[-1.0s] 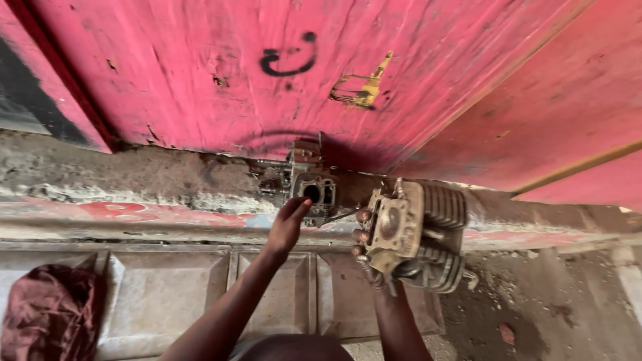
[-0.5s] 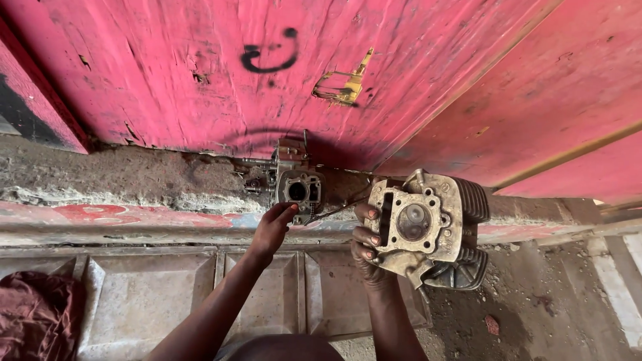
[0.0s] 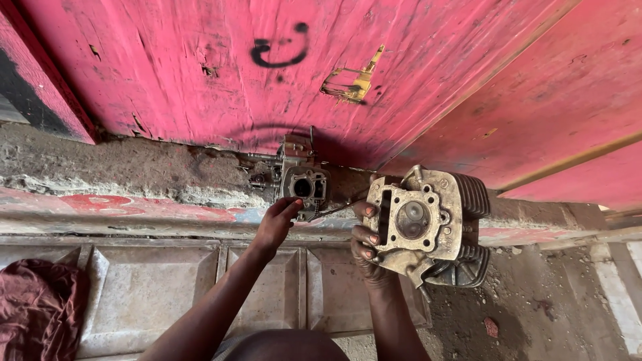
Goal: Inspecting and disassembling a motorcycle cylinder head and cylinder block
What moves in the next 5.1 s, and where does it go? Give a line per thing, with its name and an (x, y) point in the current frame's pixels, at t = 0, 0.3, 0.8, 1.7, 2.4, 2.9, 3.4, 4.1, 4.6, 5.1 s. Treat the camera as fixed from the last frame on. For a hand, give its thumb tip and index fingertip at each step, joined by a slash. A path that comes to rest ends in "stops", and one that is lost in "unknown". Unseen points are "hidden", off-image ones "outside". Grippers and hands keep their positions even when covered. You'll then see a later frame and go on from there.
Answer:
finned metal cylinder head: (426, 229) (425, 229) (443, 257) (457, 250) (450, 235) (422, 208) (414, 197) (358, 186) (339, 189) (337, 183)
left hand: (303, 201)/(303, 201) (302, 201)/(303, 202) (303, 202)/(303, 204) (303, 203)/(304, 204) (303, 204)/(303, 204) (303, 202)/(303, 203) (302, 199)/(301, 200) (317, 146)/(329, 162) (325, 163)/(314, 166) (333, 155)/(317, 167)
right hand: (413, 215)/(379, 183) (410, 219)/(375, 179) (417, 227)/(395, 230) (411, 242)/(406, 201) (412, 228)/(409, 210) (384, 214)/(384, 197) (395, 206)/(382, 190) (386, 183)/(372, 180) (363, 181)/(368, 167) (357, 173)/(367, 163)

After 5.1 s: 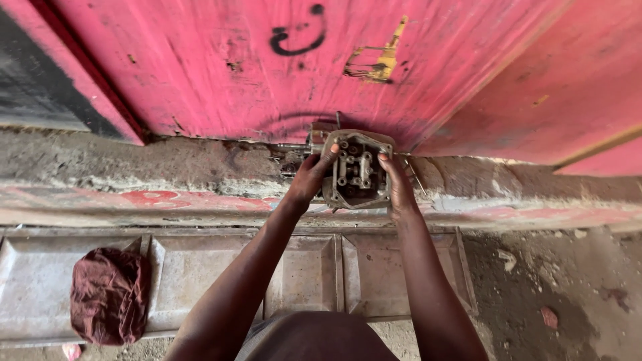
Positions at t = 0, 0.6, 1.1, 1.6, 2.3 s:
left hand: (349, 142)/(338, 155) (326, 154)/(326, 152) (337, 162)/(328, 150) (331, 158)/(324, 151) (335, 156)/(342, 158)
right hand: (379, 158)/(390, 148) (383, 160)/(379, 156) (367, 151)/(389, 152) (383, 166)/(383, 158) (369, 185)/(378, 158)

